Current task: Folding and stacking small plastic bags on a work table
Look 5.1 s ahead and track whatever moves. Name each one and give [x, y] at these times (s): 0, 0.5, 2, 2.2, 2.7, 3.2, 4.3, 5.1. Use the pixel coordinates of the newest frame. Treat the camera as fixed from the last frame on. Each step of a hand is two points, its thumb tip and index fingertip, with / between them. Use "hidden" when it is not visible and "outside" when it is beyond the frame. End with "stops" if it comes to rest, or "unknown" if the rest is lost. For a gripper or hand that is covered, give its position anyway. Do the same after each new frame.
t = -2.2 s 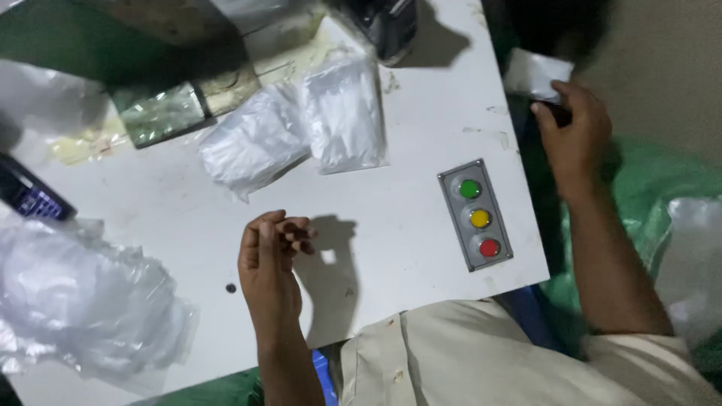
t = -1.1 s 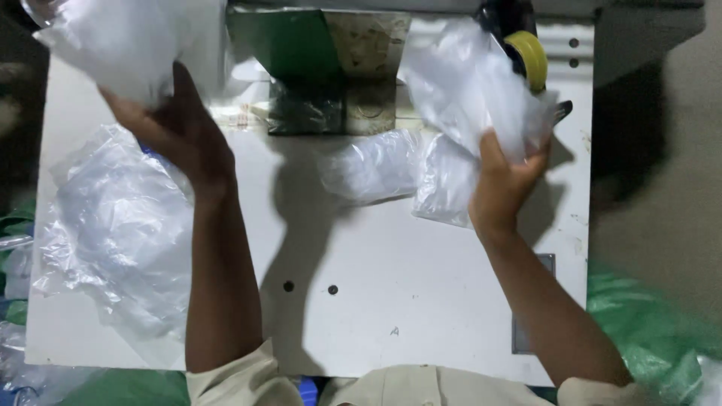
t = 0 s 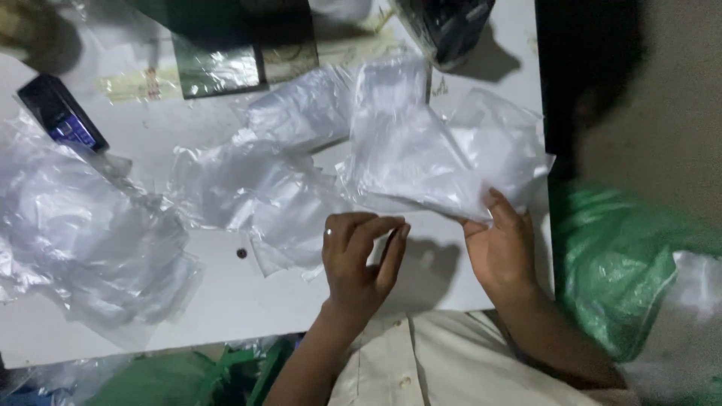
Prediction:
bunch of clear plastic bags: [446, 158] [432, 169] [477, 227] [431, 215] [422, 304] [428, 305] [422, 227] [397, 220]
left hand: [406, 227]/[401, 218] [428, 209]/[418, 199] [422, 270]/[419, 269] [427, 232]/[435, 229] [404, 331]/[374, 356] [405, 313]/[391, 313] [370, 264]/[343, 209] [282, 242]/[263, 252]
right hand: [485, 180]/[489, 161] [467, 190]/[471, 170] [583, 268]/[532, 203] [482, 237]/[441, 201] [462, 301]/[452, 270] [437, 292]/[415, 271] [398, 262]/[402, 241] [390, 254]/[392, 232]

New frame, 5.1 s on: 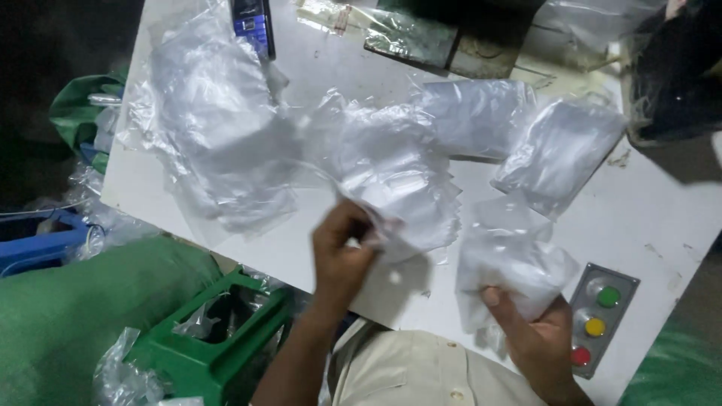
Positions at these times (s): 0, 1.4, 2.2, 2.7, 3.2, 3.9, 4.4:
bunch of clear plastic bags: [513, 265] [521, 271] [519, 253] [491, 315] [485, 313] [506, 246] [510, 244]
left hand: [401, 229]/[381, 228] [576, 306]/[589, 283] [507, 258]/[530, 227] [501, 295]/[495, 283] [489, 288]/[486, 268] [533, 291]/[534, 289] [546, 281]/[540, 289]
right hand: [490, 293]/[498, 272] [569, 302]/[569, 277] [488, 321]/[502, 301] [521, 304]/[522, 290] [511, 298]/[516, 289] outside [696, 196]/[693, 219]

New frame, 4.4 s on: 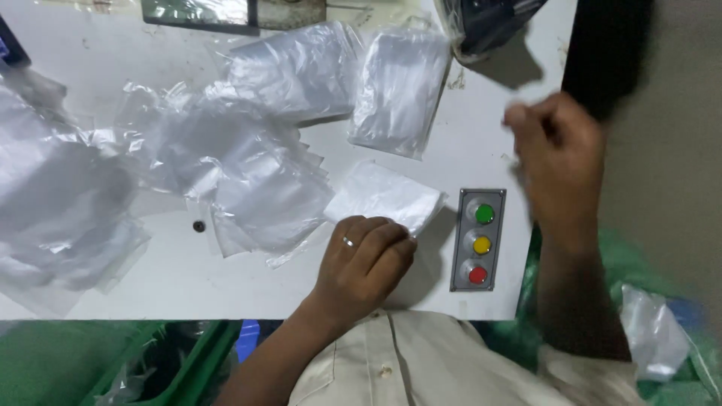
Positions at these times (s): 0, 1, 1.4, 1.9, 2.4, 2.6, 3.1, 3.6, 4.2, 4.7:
bunch of clear plastic bags: [384, 203] [452, 196] stops
bunch of clear plastic bags: [231, 169] [231, 169] [236, 163] [249, 172] [253, 162] [252, 154] [350, 204] [373, 320] [393, 234] [388, 234]
single clear plastic bag: hidden hidden hidden hidden hidden hidden [148, 209] [148, 209] [148, 209] [142, 231]
left hand: [410, 235]/[406, 245] [225, 238]/[204, 211] [198, 189]/[131, 186] [117, 194]/[34, 202] [246, 174]/[178, 161] [253, 159]/[167, 143] [312, 263]/[287, 232] [346, 306]/[325, 353] [288, 256]/[292, 256] [183, 229]/[174, 236]
right hand: [514, 108]/[518, 130] [323, 209]/[329, 158] [282, 208]/[292, 148] [290, 213]/[295, 156] [286, 220]/[301, 164] [286, 219]/[302, 161] [373, 259]/[365, 207] [386, 378]/[374, 291] [365, 262]/[362, 242] [368, 251]/[373, 221]

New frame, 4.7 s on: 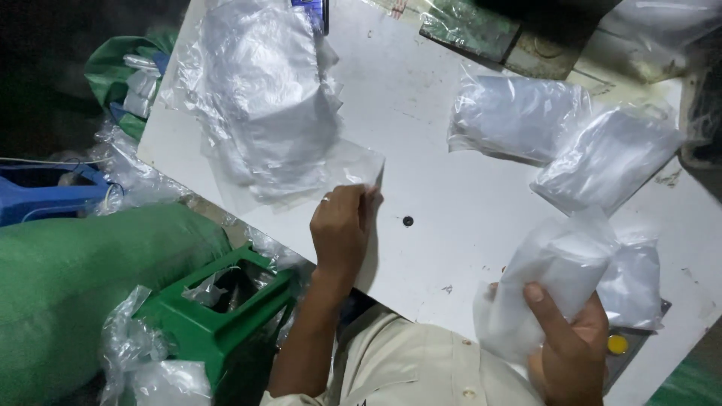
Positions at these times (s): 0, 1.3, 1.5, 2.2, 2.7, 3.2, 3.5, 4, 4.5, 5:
bunch of clear plastic bags: [547, 282] [503, 240] [486, 252] [506, 240] [488, 295] [484, 293] [479, 294] [503, 301] [551, 258] [562, 257]
left hand: [376, 193]/[363, 194] [507, 257]/[504, 249] [554, 305]/[547, 290] [489, 226]/[495, 197] [487, 295]/[479, 262] [468, 268]/[472, 266] [473, 271]/[459, 264] [471, 283]/[465, 282] [527, 288]/[525, 291] [564, 293]/[557, 302]
right hand: [530, 287]/[539, 263] [493, 284]/[482, 264] [497, 303]/[505, 306] [520, 234]/[541, 200] [482, 297]/[524, 241] [478, 293]/[509, 255] [486, 287]/[491, 270] [531, 276]/[530, 255] outside [572, 287]/[564, 300]

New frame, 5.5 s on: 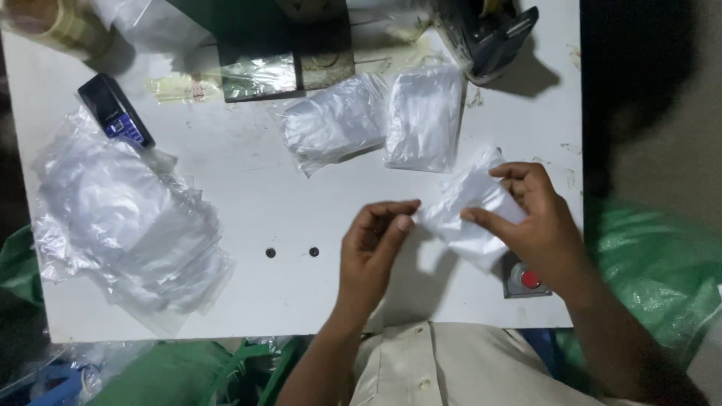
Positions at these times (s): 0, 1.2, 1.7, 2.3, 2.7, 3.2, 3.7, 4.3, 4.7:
bunch of clear plastic bags: [472, 217] [490, 191] stops
bunch of clear plastic bags: hidden outside [462, 157] [394, 226] [417, 353] [412, 318] [409, 314] [351, 291] [422, 232]
bunch of clear plastic bags: [152, 23] [20, 24] [323, 195] stops
left hand: [405, 223]/[408, 206] [37, 35]/[14, 34] [298, 189]/[225, 161] [353, 248]/[363, 244] [400, 359]/[409, 338] [395, 326]/[363, 368] [414, 336]/[391, 326] [359, 296]/[353, 244] [167, 249]/[167, 252]
right hand: [467, 217]/[494, 175] [475, 31]/outside [501, 136]/[493, 76] [572, 28]/[576, 38] [443, 321]/[422, 279] [472, 298]/[465, 265] [455, 343]/[415, 301] [395, 297]/[386, 276] [444, 224]/[437, 206]

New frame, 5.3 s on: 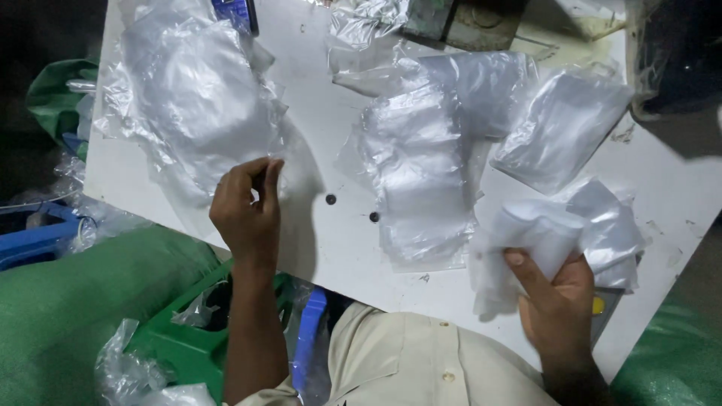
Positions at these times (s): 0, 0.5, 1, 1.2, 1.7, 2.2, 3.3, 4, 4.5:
bunch of clear plastic bags: [528, 250] [479, 259] [449, 240] [455, 254] [497, 224] [500, 237] [485, 282] [527, 272] [539, 230]
single clear plastic bag: [254, 152] [422, 243] hidden hidden hidden hidden hidden hidden hidden
left hand: [278, 163]/[272, 168] [400, 215]/[418, 223] [463, 251]/[452, 247] [458, 240]/[452, 235] [495, 262]/[495, 245] [493, 228]/[504, 201] [481, 266]/[475, 257] [503, 287]/[505, 287] [539, 273]/[546, 275]
right hand: [509, 255]/[529, 222] [476, 260]/[482, 239] [456, 267]/[468, 229] [470, 261]/[458, 231] [565, 245]/[558, 228] [495, 269]/[538, 243] [497, 282]/[501, 266] [608, 230]/[622, 219] outside

